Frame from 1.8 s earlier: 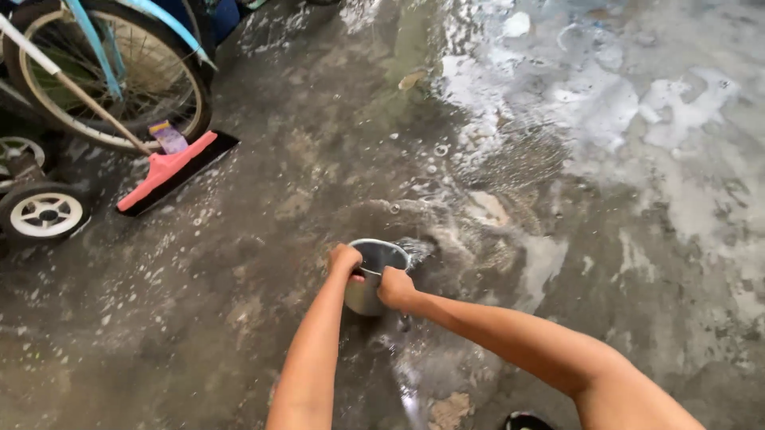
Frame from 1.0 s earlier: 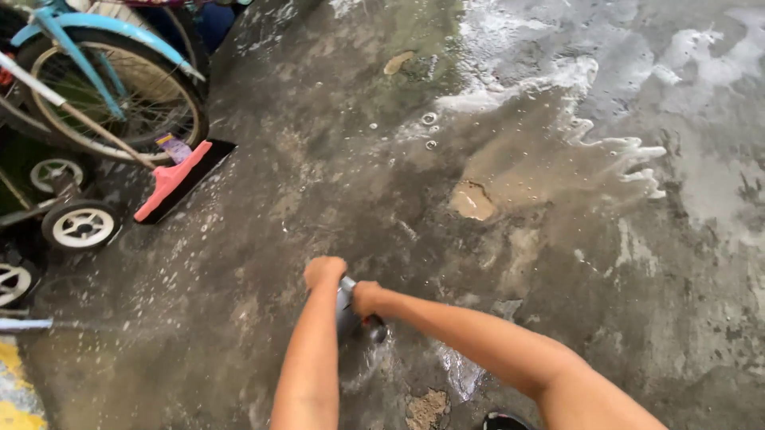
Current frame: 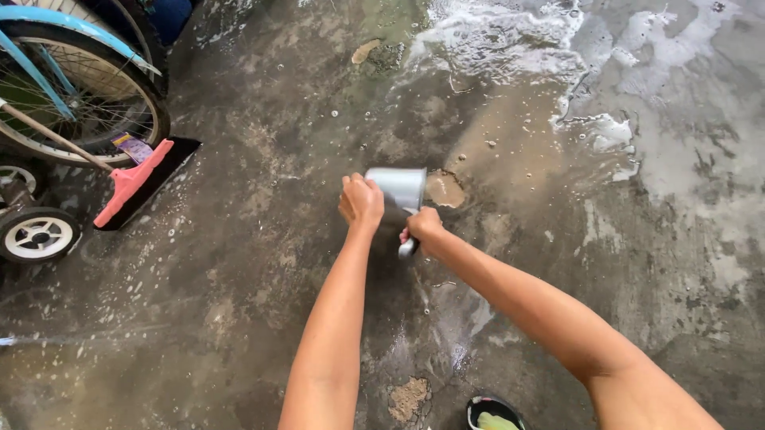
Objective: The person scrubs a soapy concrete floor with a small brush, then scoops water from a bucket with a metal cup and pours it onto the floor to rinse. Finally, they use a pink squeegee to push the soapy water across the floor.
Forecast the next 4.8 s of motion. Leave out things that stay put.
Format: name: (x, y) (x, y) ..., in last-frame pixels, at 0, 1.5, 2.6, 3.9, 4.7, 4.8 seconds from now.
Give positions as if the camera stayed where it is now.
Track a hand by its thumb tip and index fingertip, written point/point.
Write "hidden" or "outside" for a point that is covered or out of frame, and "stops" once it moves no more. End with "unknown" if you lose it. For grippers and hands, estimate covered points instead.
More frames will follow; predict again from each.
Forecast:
gray water dipper cup with handle: (396, 193) (57, 407) (34, 425) (259, 220) (199, 295) (183, 284)
gray plastic bucket: outside outside outside (236, 306) (245, 308) (245, 308)
left hand: (365, 182)/(363, 186) outside outside (185, 296)/(186, 292) (219, 308)/(220, 313) (188, 292)/(179, 294)
right hand: (409, 222)/(416, 216) (96, 406)/(117, 387) outside (280, 290)/(285, 266) (223, 308)/(243, 309) (220, 293)/(232, 304)

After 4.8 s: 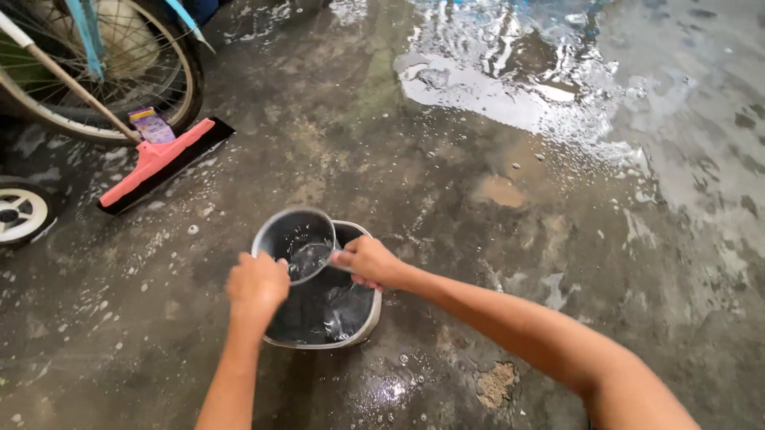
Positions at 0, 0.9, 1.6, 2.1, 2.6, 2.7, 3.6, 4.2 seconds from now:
gray water dipper cup with handle: (295, 246) (505, 238) (503, 283) (520, 195) (456, 186) (428, 188) (318, 291) (365, 243)
gray plastic bucket: (325, 299) (325, 299) (325, 299) (325, 299) (325, 299) (325, 299) (301, 288) (321, 305)
left hand: (283, 261)/(264, 266) (475, 211)/(473, 210) (466, 237)/(464, 244) (477, 227)/(476, 232) (398, 235)/(394, 237) (373, 249)/(370, 254) (275, 309)/(280, 306) (316, 244)/(324, 256)
right hand: (336, 259)/(346, 271) (542, 236)/(543, 241) (530, 273)/(534, 278) (548, 195)/(546, 208) (488, 195)/(480, 209) (461, 210)/(461, 219) (334, 304)/(334, 307) (416, 262)/(425, 259)

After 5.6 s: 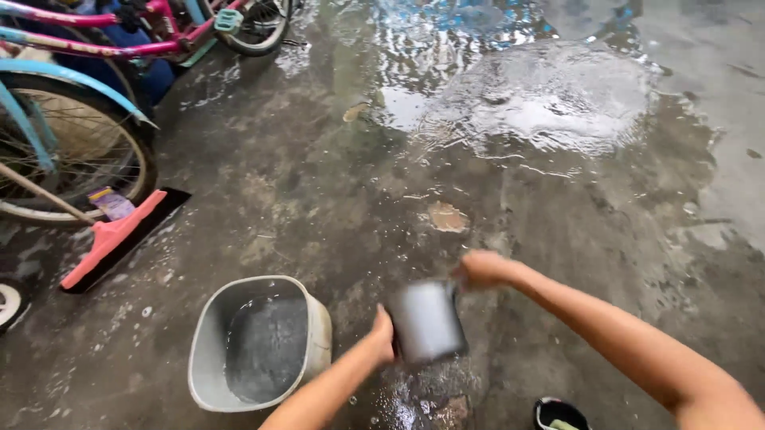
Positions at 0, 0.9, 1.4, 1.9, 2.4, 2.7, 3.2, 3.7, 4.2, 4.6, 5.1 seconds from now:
gray water dipper cup with handle: (426, 321) (253, 340) (265, 344) (244, 344) (101, 332) (110, 355) (172, 283) (209, 259) (174, 286) (252, 359) (250, 382)
gray plastic bucket: (261, 343) (266, 352) (285, 343) (279, 348) (277, 345) (252, 368) (255, 337) (260, 338) (272, 342) (276, 346) (263, 372)
left hand: (375, 271)/(378, 288) (254, 316)/(262, 313) (250, 348)/(258, 370) (254, 324)/(266, 329) (213, 329)/(220, 335) (210, 320)/(208, 330) (208, 320)/(217, 332) (207, 320)/(216, 334) (222, 333)/(221, 345) (223, 349)/(218, 364) (179, 418)/(184, 422)
right hand: (462, 285)/(455, 278) (310, 323)/(307, 295) (292, 373)/(302, 365) (283, 327)/(274, 302) (158, 308)/(153, 285) (137, 333)/(149, 309) (190, 279)/(208, 269) (239, 244)/(254, 249) (224, 259)/(255, 254) (282, 292)/(295, 278) (307, 304)/(312, 303)

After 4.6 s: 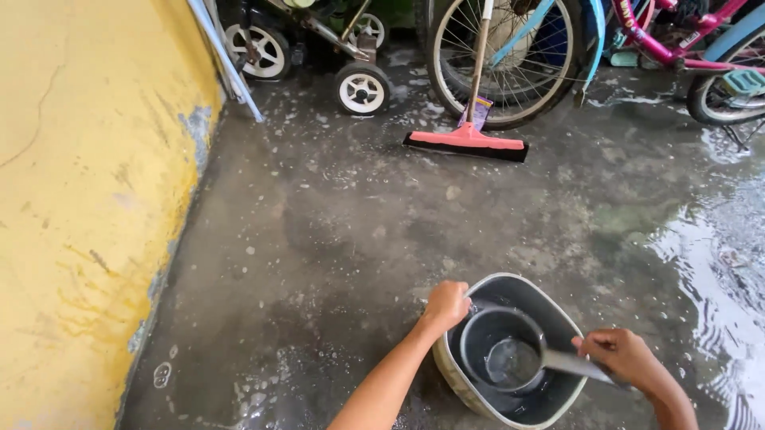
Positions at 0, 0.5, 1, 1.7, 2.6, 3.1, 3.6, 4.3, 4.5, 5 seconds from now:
gray water dipper cup with handle: (503, 349) (448, 334) (261, 337) (209, 341) stops
gray plastic bucket: (508, 352) (460, 340) (286, 332) (205, 338) stops
pink long-handled floor squeegee: (466, 141) (466, 141) (466, 141) (466, 141) (471, 134) (461, 134) (375, 138) (269, 162) (256, 141) (276, 146)
left hand: (466, 298)/(456, 303) (405, 300)/(404, 305) (207, 317)/(208, 317) (311, 198)/(300, 186) (467, 117)/(461, 106) (476, 78)/(449, 71) (419, 68)/(402, 74) (342, 128)/(328, 128) (348, 145)/(344, 138) (352, 173)/(348, 168)
right hand: (576, 339)/(602, 348) (524, 337)/(525, 340) (351, 327)/(347, 327) (399, 204)/(402, 196) (460, 111)/(474, 103) (454, 94)/(450, 102) (403, 93)/(404, 94) (368, 120)/(348, 101) (357, 132)/(348, 126) (358, 170)/(356, 169)

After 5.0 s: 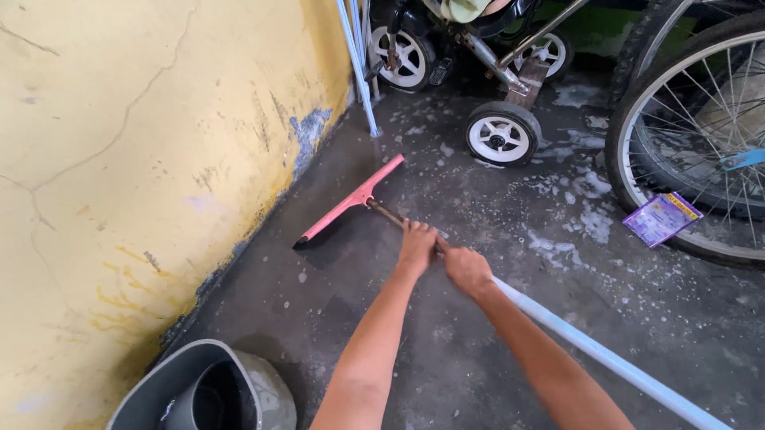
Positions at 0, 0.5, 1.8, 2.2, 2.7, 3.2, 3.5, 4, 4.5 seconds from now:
pink long-handled floor squeegee: (357, 198) (420, 225) (343, 158) (395, 208) (370, 142) (415, 180) (428, 155) (499, 212) (524, 216)
left hand: (439, 249)/(436, 242) (548, 301)/(536, 297) (414, 205)/(414, 205) (476, 268)/(477, 274) (437, 187)/(444, 189) (472, 237)/(475, 233) (491, 239)/(491, 237) (561, 308)/(566, 304) (585, 317)/(594, 316)
right hand: (443, 255)/(443, 250) (554, 311)/(546, 286) (422, 223)/(419, 214) (489, 281)/(484, 269) (456, 221)/(458, 214) (480, 267)/(483, 263) (494, 265)/(499, 259) (573, 335)/(572, 334) (601, 340)/(601, 352)

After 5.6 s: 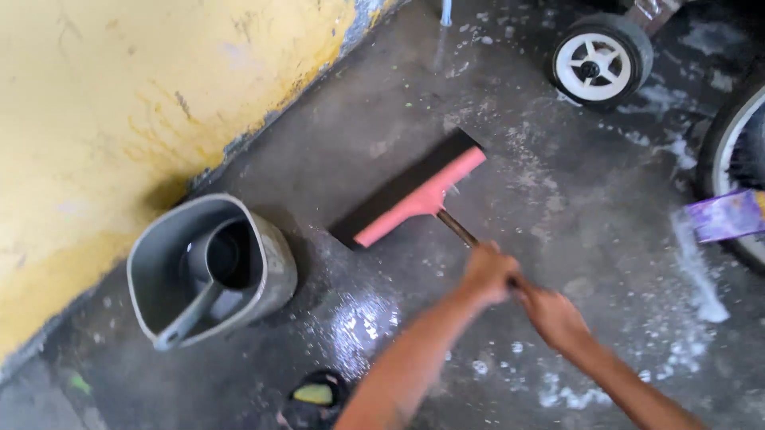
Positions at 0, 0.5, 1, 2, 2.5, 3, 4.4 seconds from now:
pink long-handled floor squeegee: (423, 198) (405, 145) (366, 203) (421, 231) (447, 305) (414, 287) (411, 235)
left hand: (514, 287)/(514, 288) (495, 233)/(494, 230) (421, 258)/(420, 245) (499, 285)/(498, 274) (525, 371)/(533, 359) (479, 336)/(478, 337) (490, 349)/(492, 347)
right hand: (520, 296)/(512, 280) (500, 257)/(495, 246) (439, 278)/(429, 263) (521, 326)/(508, 302) (535, 385)/(544, 366) (487, 348)/(495, 340) (524, 427)/(538, 412)

